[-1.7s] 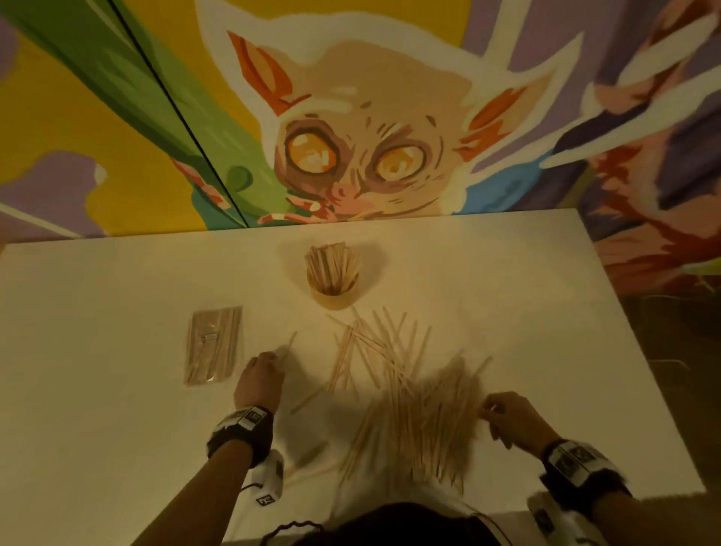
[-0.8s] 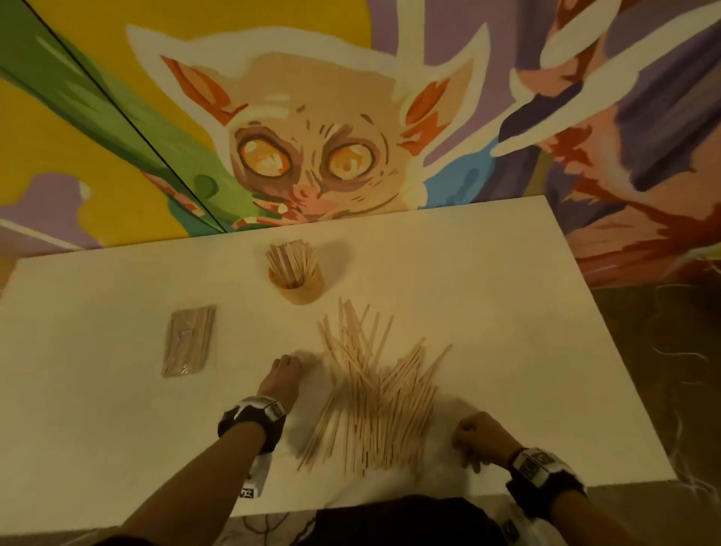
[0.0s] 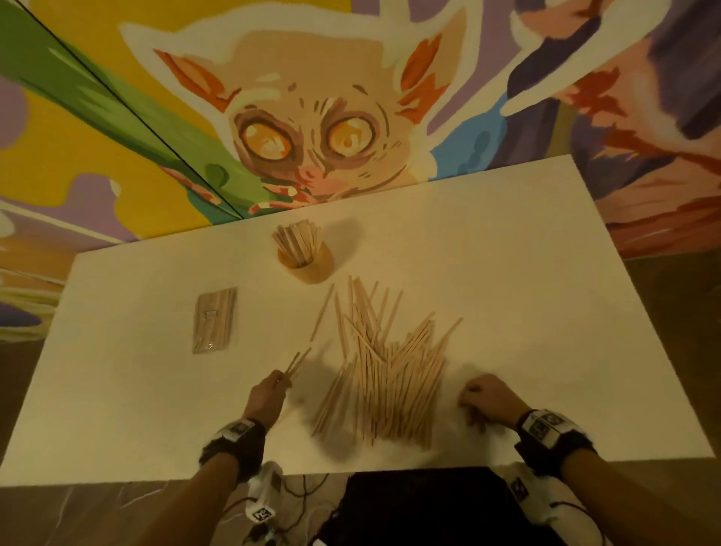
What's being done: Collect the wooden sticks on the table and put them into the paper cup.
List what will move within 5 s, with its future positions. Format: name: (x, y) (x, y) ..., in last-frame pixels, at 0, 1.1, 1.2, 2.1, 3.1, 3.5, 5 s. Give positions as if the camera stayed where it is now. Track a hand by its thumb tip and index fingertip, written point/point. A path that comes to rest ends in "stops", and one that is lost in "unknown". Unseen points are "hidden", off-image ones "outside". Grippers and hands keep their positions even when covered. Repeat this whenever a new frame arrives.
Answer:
bundle of wooden sticks: (292, 367) (320, 373) (337, 375) (344, 379) (394, 386) (389, 382) (386, 358)
left hand: (284, 381)/(289, 389) (312, 388)/(312, 382) (329, 389)/(326, 381) (324, 396)/(333, 381) (400, 399)/(394, 389) (398, 401)/(387, 346) (363, 341)/(376, 351)
right hand: (464, 401)/(467, 413) (464, 397)/(462, 412) (462, 396)/(462, 411) (463, 395)/(461, 408) (391, 367)/(391, 385) (383, 381)/(385, 392) (396, 331)/(409, 353)

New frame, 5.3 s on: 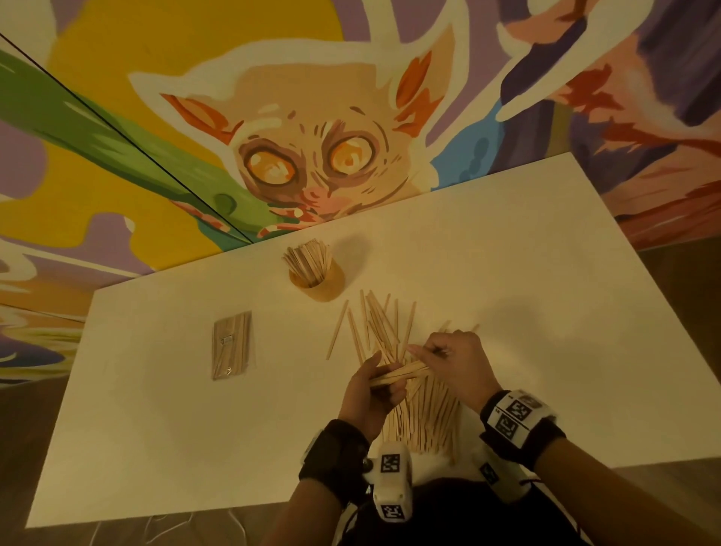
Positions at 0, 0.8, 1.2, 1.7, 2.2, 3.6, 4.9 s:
bundle of wooden sticks: (401, 373) (363, 364) (314, 376) (301, 324) (301, 262) hidden hidden
bundle of wooden sticks: hidden hidden hidden hidden (357, 318) (407, 309) (400, 290)
left hand: (384, 356)/(399, 371) (345, 353)/(355, 365) (303, 369)/(309, 378) (278, 326)/(292, 328) (303, 332)/(311, 335) (409, 342)/(397, 322) (397, 312)/(401, 322)
right hand: (410, 345)/(423, 363) (372, 331)/(389, 361) (303, 354)/(324, 373) (305, 297)/(314, 313) (299, 264)/(312, 263) (525, 405)/(527, 417) (470, 296)/(463, 314)

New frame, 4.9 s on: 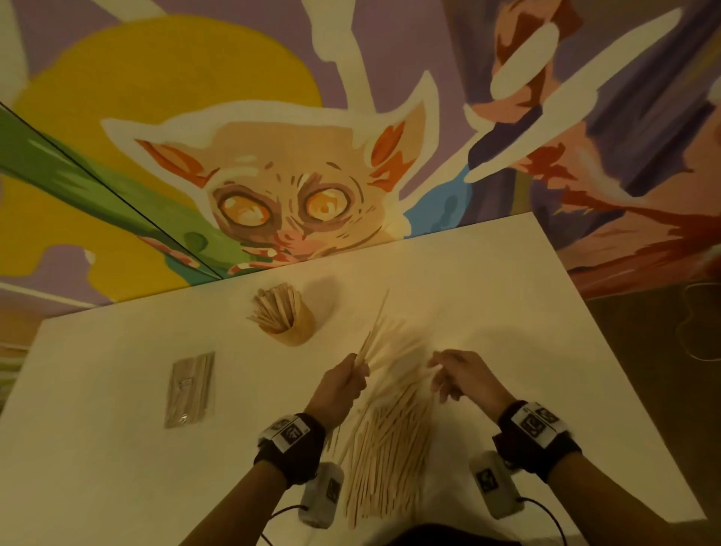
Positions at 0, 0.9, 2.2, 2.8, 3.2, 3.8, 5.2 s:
bundle of wooden sticks: (366, 349) (346, 419) (257, 423) (271, 420) (254, 425) (269, 426) (226, 389)
left hand: (363, 367)/(367, 379) (345, 414)/(334, 444) (281, 412)/(266, 451) (283, 409)/(269, 453) (279, 405)/(270, 447) (288, 420)/(272, 444) (247, 356)/(247, 381)
right hand: (435, 354)/(429, 371) (382, 371)/(371, 389) (264, 392)/(286, 395) (297, 378)/(302, 403) (263, 387)/(276, 408) (289, 396)/(302, 416) (273, 401)/(263, 449)

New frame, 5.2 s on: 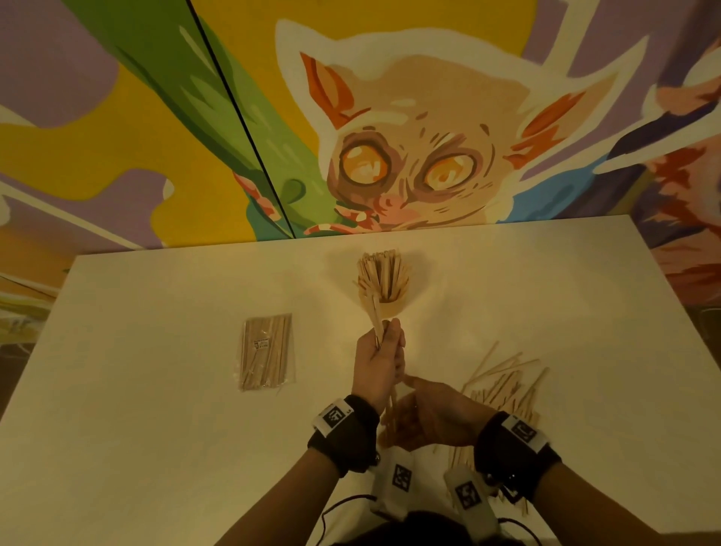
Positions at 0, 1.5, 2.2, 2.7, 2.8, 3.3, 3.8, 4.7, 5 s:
bundle of wooden sticks: (383, 355) (344, 349) (344, 357) (370, 342) (379, 343) (394, 342) (403, 385) (412, 391) (408, 382)
left hand: (395, 322)/(399, 349) (317, 314)/(337, 327) (329, 325)/(348, 339) (377, 307)/(387, 330) (390, 312)/(395, 333) (412, 343)/(415, 369) (422, 391)/(421, 385) (423, 417)/(417, 377) (396, 391)/(396, 393)
right hand: (402, 373)/(383, 422) (391, 363)/(394, 401) (378, 373)/(382, 407) (390, 364)/(381, 369) (389, 360)/(385, 369) (419, 324)/(401, 347) (388, 363)/(405, 374) (400, 396)/(403, 402) (435, 366)/(438, 380)

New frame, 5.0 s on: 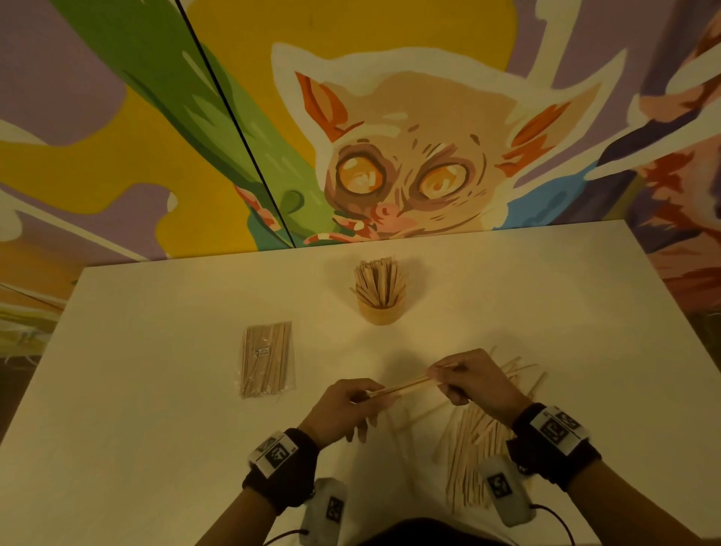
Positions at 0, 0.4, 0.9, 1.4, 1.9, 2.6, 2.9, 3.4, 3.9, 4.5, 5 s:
bundle of wooden sticks: (403, 386) (394, 380) (401, 382) (398, 372) (388, 332) (371, 279) (372, 279) hidden hidden hidden hidden
bundle of wooden sticks: hidden hidden hidden hidden hidden hidden hidden hidden (473, 430) (484, 418) (476, 414)
left hand: (391, 395)/(392, 397) (376, 358)/(375, 385) (382, 360)/(384, 379) (378, 349)/(384, 375) (355, 325)/(372, 337) (348, 353)/(363, 364) (359, 382)/(369, 390) (391, 428)/(382, 418) (442, 444)/(431, 425) (492, 430)/(465, 406) (467, 428)/(461, 417)
right hand: (430, 370)/(433, 383) (405, 352)/(399, 375) (413, 351)/(416, 384) (417, 337)/(414, 365) (406, 303)/(414, 320) (370, 280)/(374, 286) (368, 282)/(380, 282) (463, 301)/(462, 295) (573, 492)/(578, 510) (575, 485)/(581, 503) (577, 463)/(584, 480)

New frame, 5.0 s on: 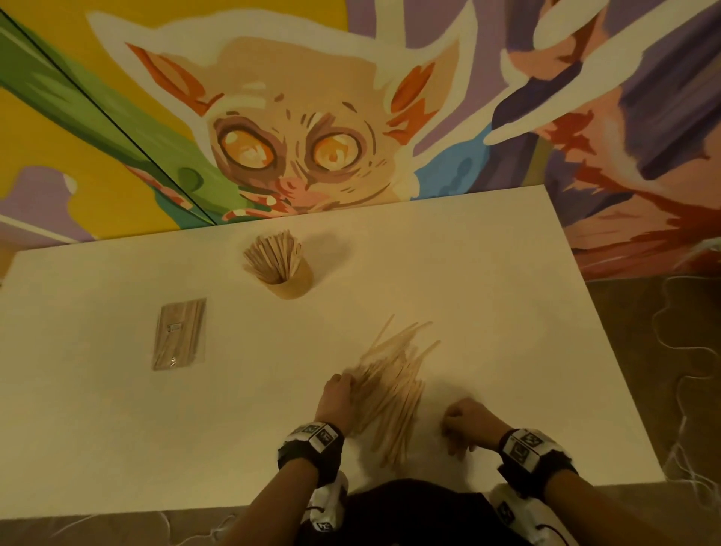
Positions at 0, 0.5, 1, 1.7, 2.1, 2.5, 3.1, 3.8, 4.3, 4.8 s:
bundle of wooden sticks: (367, 381) (356, 369) (375, 366) (378, 362) (382, 343) (383, 349) (396, 357) (397, 364) (375, 352) (373, 357)
left hand: (355, 394)/(355, 384) (338, 381)/(341, 383) (347, 376)/(348, 395) (375, 360)/(364, 384) (387, 356)/(377, 369) (391, 369)/(391, 335) (395, 380)/(406, 311) (394, 389)/(395, 360) (357, 335)/(359, 358) (360, 337)/(363, 361)
right hand: (449, 423)/(449, 438) (439, 396)/(441, 410) (414, 358)/(414, 369) (391, 378)/(384, 374) (408, 318)/(395, 325) (376, 350)/(376, 355) (390, 365)/(379, 361) (397, 368)/(391, 365) (393, 347)/(387, 343) (379, 326)/(375, 343)

